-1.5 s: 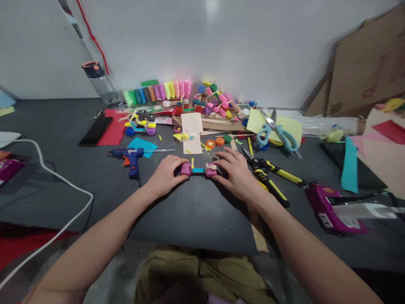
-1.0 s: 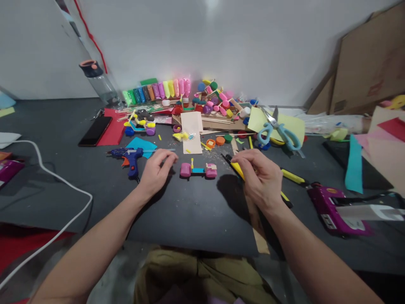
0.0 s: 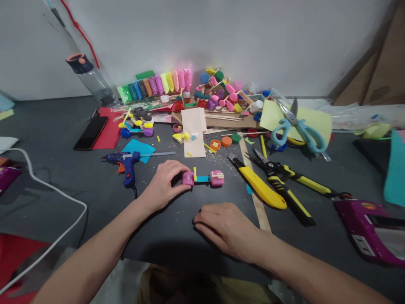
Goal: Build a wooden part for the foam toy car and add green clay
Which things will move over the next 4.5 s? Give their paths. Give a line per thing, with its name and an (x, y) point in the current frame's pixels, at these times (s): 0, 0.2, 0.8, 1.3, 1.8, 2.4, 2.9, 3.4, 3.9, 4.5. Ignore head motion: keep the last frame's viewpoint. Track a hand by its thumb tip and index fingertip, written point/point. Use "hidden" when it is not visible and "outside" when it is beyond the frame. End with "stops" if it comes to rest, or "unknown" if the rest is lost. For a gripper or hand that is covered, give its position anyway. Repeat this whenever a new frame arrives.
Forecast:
small bag of yellow clay: (184, 137) (184, 137) (184, 137) (184, 137) (184, 137) (190, 136) (191, 137) (184, 141) (179, 151) (202, 163)
left hand: (191, 184)/(191, 174) (190, 187)/(191, 162) (189, 181)/(191, 168) (174, 166)/(175, 172) (171, 162)/(174, 163) (195, 137)/(192, 127) (194, 138)/(192, 129) (192, 138)/(190, 130) (168, 122)/(179, 135) (175, 140)/(188, 151)
right hand: (196, 223)/(196, 228) (196, 223)/(197, 228) (197, 223)/(198, 229) (196, 225)/(198, 229) (200, 223)/(200, 229) (203, 219)/(198, 224) (203, 219)/(198, 223) (205, 217)/(199, 221) (225, 212)/(216, 215) (247, 133)/(244, 159)

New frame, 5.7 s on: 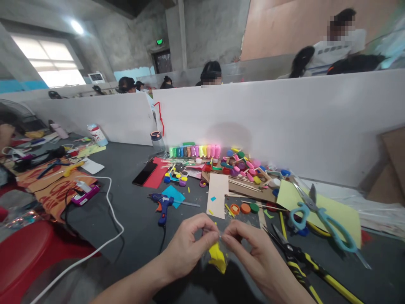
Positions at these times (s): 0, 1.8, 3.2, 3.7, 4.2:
small bag of yellow clay: (217, 256) (196, 191) stops
long clear pack of multicolored clay: (194, 152) (194, 152) (197, 153) (195, 145) (252, 213)
light green clay packet: (171, 152) (171, 152) hidden (165, 141) (190, 195)
left hand: (219, 231)/(216, 239) (192, 166)/(191, 160) (180, 151)/(179, 146) (173, 141)/(171, 135) (212, 195)/(211, 186)
right hand: (221, 233)/(228, 248) (241, 239)/(244, 255) unknown

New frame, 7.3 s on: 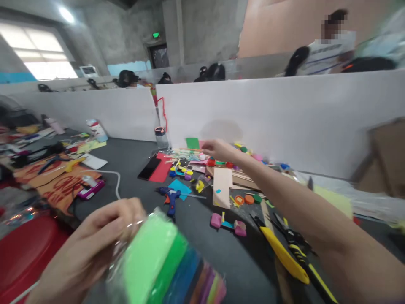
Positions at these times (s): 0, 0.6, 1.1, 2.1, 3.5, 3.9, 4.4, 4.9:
long clear pack of multicolored clay: (184, 274) (226, 291) outside (242, 296) (245, 293) (240, 297) outside outside
light green clay packet: (147, 256) (222, 275) (237, 290) (232, 249) (244, 241) (256, 238) (264, 259) (274, 286)
left hand: (114, 239)/(117, 247) (198, 208)/(194, 238) (213, 214)/(206, 243) (209, 278)/(195, 253) (226, 251)/(221, 248) (238, 265)/(224, 258) (242, 264)/(222, 260) (244, 286)/(239, 293)
right hand: (197, 151)/(197, 150) (234, 250)/(213, 230) (254, 257)/(250, 259) (252, 228)/(248, 234) (235, 243)/(233, 253) (235, 246)/(242, 260) (234, 255)/(252, 277) outside/(274, 289)

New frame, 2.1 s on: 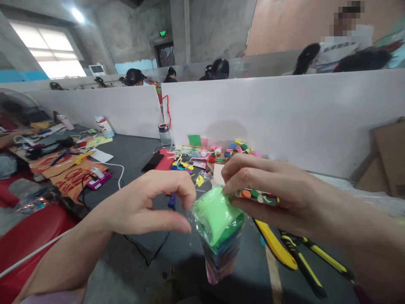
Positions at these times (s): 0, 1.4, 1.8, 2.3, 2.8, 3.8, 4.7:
long clear pack of multicolored clay: (220, 243) (221, 241) (219, 248) (218, 257) (227, 263) (225, 265) (223, 266)
light green clay packet: (215, 213) (225, 207) (237, 208) (241, 222) (245, 239) (245, 252) (248, 259)
left hand: (195, 231)/(186, 215) (211, 215)/(207, 213) (219, 225)/(210, 222) (224, 226)/(210, 227) (223, 241)/(218, 245) (207, 210)/(214, 222) (229, 218)/(220, 219)
right hand: (234, 199)/(231, 204) (218, 207)/(216, 215) (221, 216)/(224, 224) (219, 221)/(232, 237) (239, 258)/(246, 242) (235, 220)/(245, 232) (245, 236)/(251, 227)

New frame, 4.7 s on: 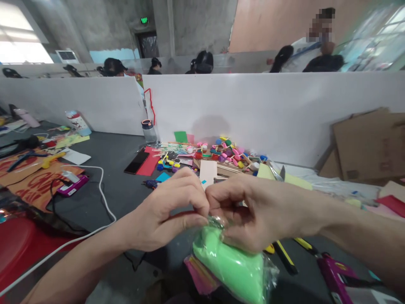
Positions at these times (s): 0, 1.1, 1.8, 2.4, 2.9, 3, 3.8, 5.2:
long clear pack of multicolored clay: (206, 275) (212, 262) (213, 264) (204, 259) (211, 253) (212, 251) (208, 253) (174, 226)
light green clay packet: (231, 264) (240, 237) (248, 252) (229, 230) (228, 221) (229, 217) (229, 217) hidden
left hand: (212, 222)/(203, 224) (223, 245)/(221, 211) (224, 235)/(216, 232) (215, 228)/(205, 233) (207, 220)/(216, 208) (205, 218)/(213, 210) (208, 207)/(216, 205) unknown
right hand: (228, 238)/(234, 229) (233, 204)/(235, 214) (242, 255)/(247, 235) (253, 234)/(241, 247) (249, 218)/(245, 225) (248, 213)/(248, 222) (237, 231)/(258, 240) (218, 206)/(226, 215)

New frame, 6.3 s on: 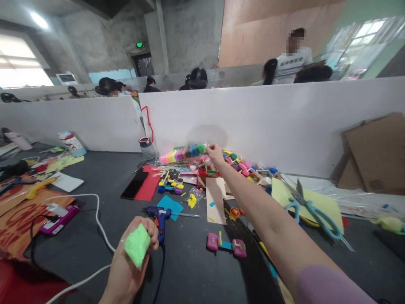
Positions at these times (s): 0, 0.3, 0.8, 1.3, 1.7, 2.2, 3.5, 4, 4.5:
light green clay packet: (137, 245) (164, 242) (242, 251) (261, 259) outside outside (255, 291) (256, 294) (254, 289)
left hand: (150, 220)/(146, 234) (170, 214)/(170, 221) (236, 231)/(239, 217) (248, 243)/(244, 260) outside outside (258, 287)/(251, 293) (257, 297)/(248, 292) (252, 291)/(244, 293)
right hand: (202, 145)/(205, 143) (207, 153)/(208, 151) (240, 267)/(240, 242) (257, 278)/(261, 245) outside outside/(259, 277) (252, 281)/(262, 300) (251, 282)/(260, 291) (249, 277)/(257, 291)

